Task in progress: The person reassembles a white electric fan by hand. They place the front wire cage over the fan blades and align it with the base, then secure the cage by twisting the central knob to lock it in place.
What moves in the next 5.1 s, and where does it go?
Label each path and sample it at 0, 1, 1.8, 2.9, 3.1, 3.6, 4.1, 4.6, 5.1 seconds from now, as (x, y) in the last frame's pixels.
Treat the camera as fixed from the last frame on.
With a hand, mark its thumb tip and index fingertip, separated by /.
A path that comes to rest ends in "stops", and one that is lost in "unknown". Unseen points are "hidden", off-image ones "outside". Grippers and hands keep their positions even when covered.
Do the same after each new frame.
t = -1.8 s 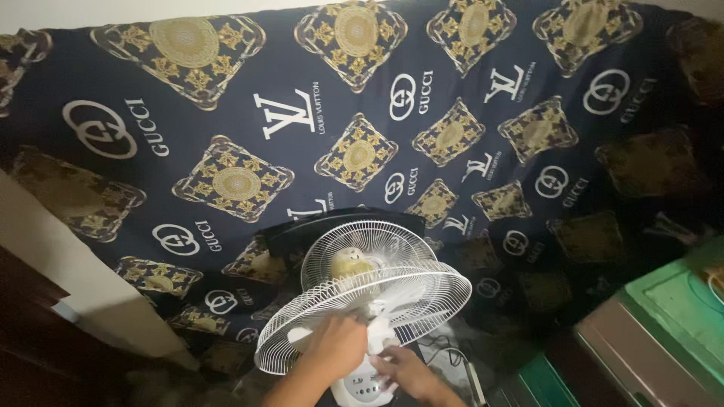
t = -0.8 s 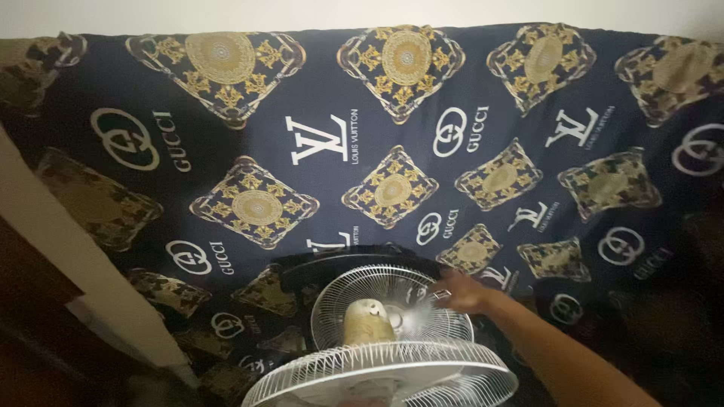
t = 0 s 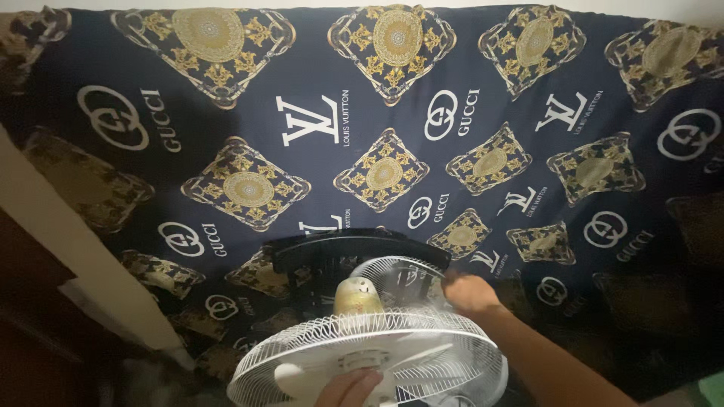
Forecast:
white front wire fan cage: (425, 328) outside outside outside outside outside outside outside outside
left hand: (374, 402)/(371, 380) outside (345, 385)/outside (346, 386)/(338, 403) (342, 386)/(331, 400) (359, 389)/(355, 404) (364, 402)/outside (348, 406)/(340, 404) (316, 375)/(309, 398)
right hand: (456, 300)/(456, 296) (482, 391)/(493, 388) (452, 382)/(453, 373) (467, 356)/(484, 394) (473, 352)/(483, 387) (450, 361)/(456, 384) (411, 362)/(433, 391) (468, 352)/(473, 387) (517, 348)/(507, 374)

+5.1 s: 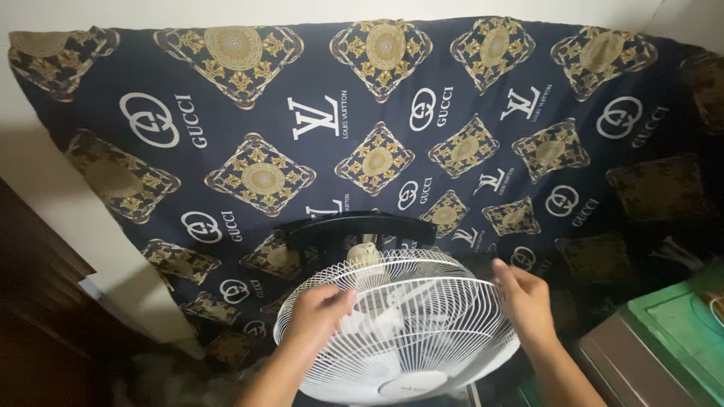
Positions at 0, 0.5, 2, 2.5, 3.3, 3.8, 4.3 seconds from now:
white front wire fan cage: (405, 341) (401, 333) (386, 324) (383, 328) (402, 364) (416, 381) (391, 316)
left hand: (354, 295)/(349, 314) (324, 286)/(323, 300) (353, 325)/(313, 286) (351, 329)/(310, 289) (301, 345)/(287, 326) (283, 364)/(281, 368) (237, 323)/(243, 317)
right hand: (497, 266)/(492, 288) (510, 279)/(498, 288) (479, 271)/(480, 278) (480, 269)/(482, 282) (493, 313)/(484, 331) (504, 350)/(518, 350) (447, 250)/(453, 274)

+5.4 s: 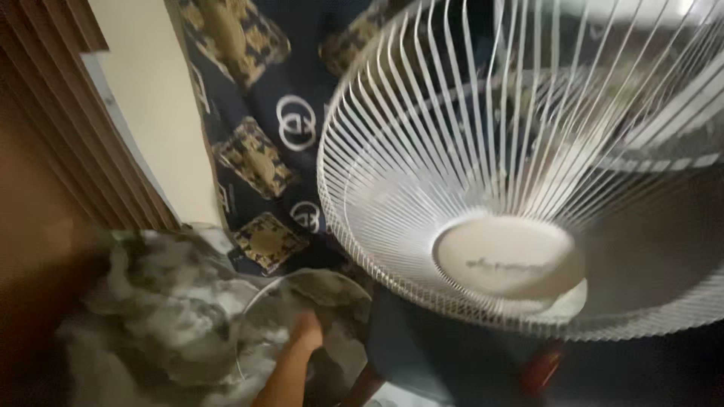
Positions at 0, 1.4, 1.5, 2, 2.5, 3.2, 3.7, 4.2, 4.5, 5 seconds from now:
white front wire fan cage: (532, 181) (455, 331) (449, 343) (441, 334) (424, 356) (412, 351) (418, 357) (424, 369) (425, 380) (435, 380)
white plastic rim ring: (308, 337) (288, 333) (279, 342) (293, 335) (365, 358) (417, 343) (428, 332) (429, 333) (434, 341) (445, 350)
left hand: (332, 320)/(333, 321) (250, 285)/(250, 283) (243, 273)/(241, 271) (253, 254)/(246, 258) (274, 285)/(274, 290) (310, 296)/(313, 296) (325, 319)/(323, 320) (332, 341)/(329, 337) (322, 342)/(323, 337) (305, 344)/(309, 338)
right hand: (498, 191)/(506, 200) (515, 264)/(516, 282) (506, 274)/(504, 291) (507, 264)/(508, 284) (501, 278)/(509, 305) (486, 272)/(499, 302) (500, 278)/(500, 304) (503, 290)/(502, 315) (494, 303)/(492, 323) (481, 305)/(500, 350)

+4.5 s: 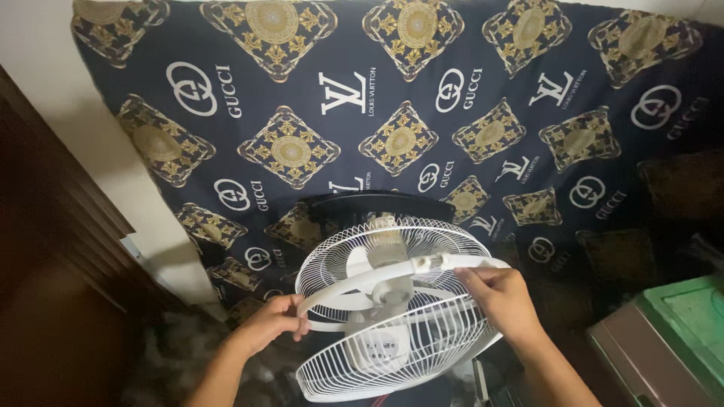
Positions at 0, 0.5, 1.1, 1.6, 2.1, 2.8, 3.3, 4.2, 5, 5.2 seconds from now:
white front wire fan cage: (402, 347) (409, 343) (414, 351) (414, 356) (425, 358) (426, 357) (424, 347) (418, 352) (414, 342) (414, 339)
white plastic rim ring: (402, 298) (407, 306) (411, 306) (420, 316) (422, 318) (429, 311) (415, 302) (427, 296) (423, 299) (422, 301)
left hand: (304, 325)/(306, 320) (289, 330)/(292, 324) (308, 337)/(303, 339) (318, 346)/(312, 351) (343, 345)/(340, 336) (364, 304)/(356, 290) (362, 284)/(362, 284) (363, 285)/(363, 288) (362, 289)/(361, 293) (361, 291)/(361, 295)
right hand: (461, 272)/(459, 291) (447, 272)/(466, 312) (422, 266)/(441, 263) (416, 286)/(437, 268) (416, 289)/(439, 282) (430, 282)/(454, 281) (458, 278)/(478, 276) (474, 280)/(486, 287) (483, 273)/(491, 282) (484, 273)/(493, 285)

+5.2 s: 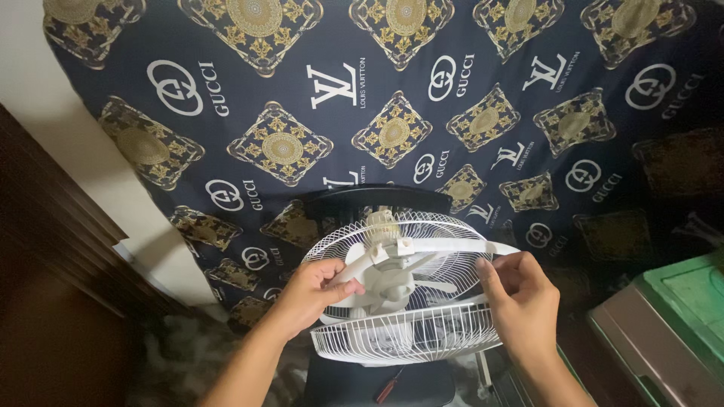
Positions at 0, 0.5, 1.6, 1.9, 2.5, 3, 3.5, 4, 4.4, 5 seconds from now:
white front wire fan cage: (412, 331) (410, 326) (414, 321) (413, 321) (408, 322) (410, 319) (412, 309) (409, 307) (411, 302) (406, 292)
white plastic rim ring: (419, 293) (415, 295) (415, 302) (413, 305) (407, 305) (409, 306) (411, 297) (408, 296) (412, 292) (406, 282)
left hand: (357, 285)/(357, 289) (359, 286)/(359, 287) (361, 290)/(361, 286) (361, 293)/(360, 287) (352, 287)/(346, 287) (354, 285)/(350, 286) (361, 269)/(356, 271) (361, 263)/(353, 267) (363, 263)/(355, 265) (365, 245)/(361, 236)
right hand: (480, 262)/(490, 274) (489, 257)/(499, 269) (495, 253)/(502, 267) (492, 254)/(493, 259) (492, 275)/(483, 276) (512, 269)/(495, 281) (531, 254)/(520, 276) (525, 257)/(516, 278) (526, 255)/(516, 271) (519, 244)/(514, 262)

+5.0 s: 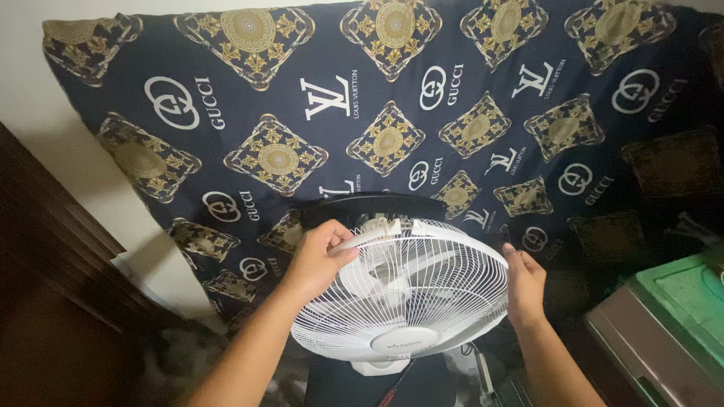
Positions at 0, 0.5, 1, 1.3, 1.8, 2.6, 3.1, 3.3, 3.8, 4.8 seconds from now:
left hand: (357, 252)/(353, 243) (359, 257)/(353, 248) (359, 257)/(355, 248) (357, 255)/(353, 246) (362, 254)/(357, 245) (374, 250)/(368, 254) (376, 255)/(370, 264) (375, 252)/(365, 262) (367, 239)/(353, 259) (356, 233)/(347, 256)
right hand: (509, 247)/(505, 265) (513, 273)/(504, 273) (459, 338)/(423, 331) (462, 341)/(429, 327) (461, 345)/(433, 330) (443, 349)/(451, 330) (431, 343)/(447, 331) (429, 342)/(446, 332) (446, 335)/(434, 318) (447, 337)/(433, 320)

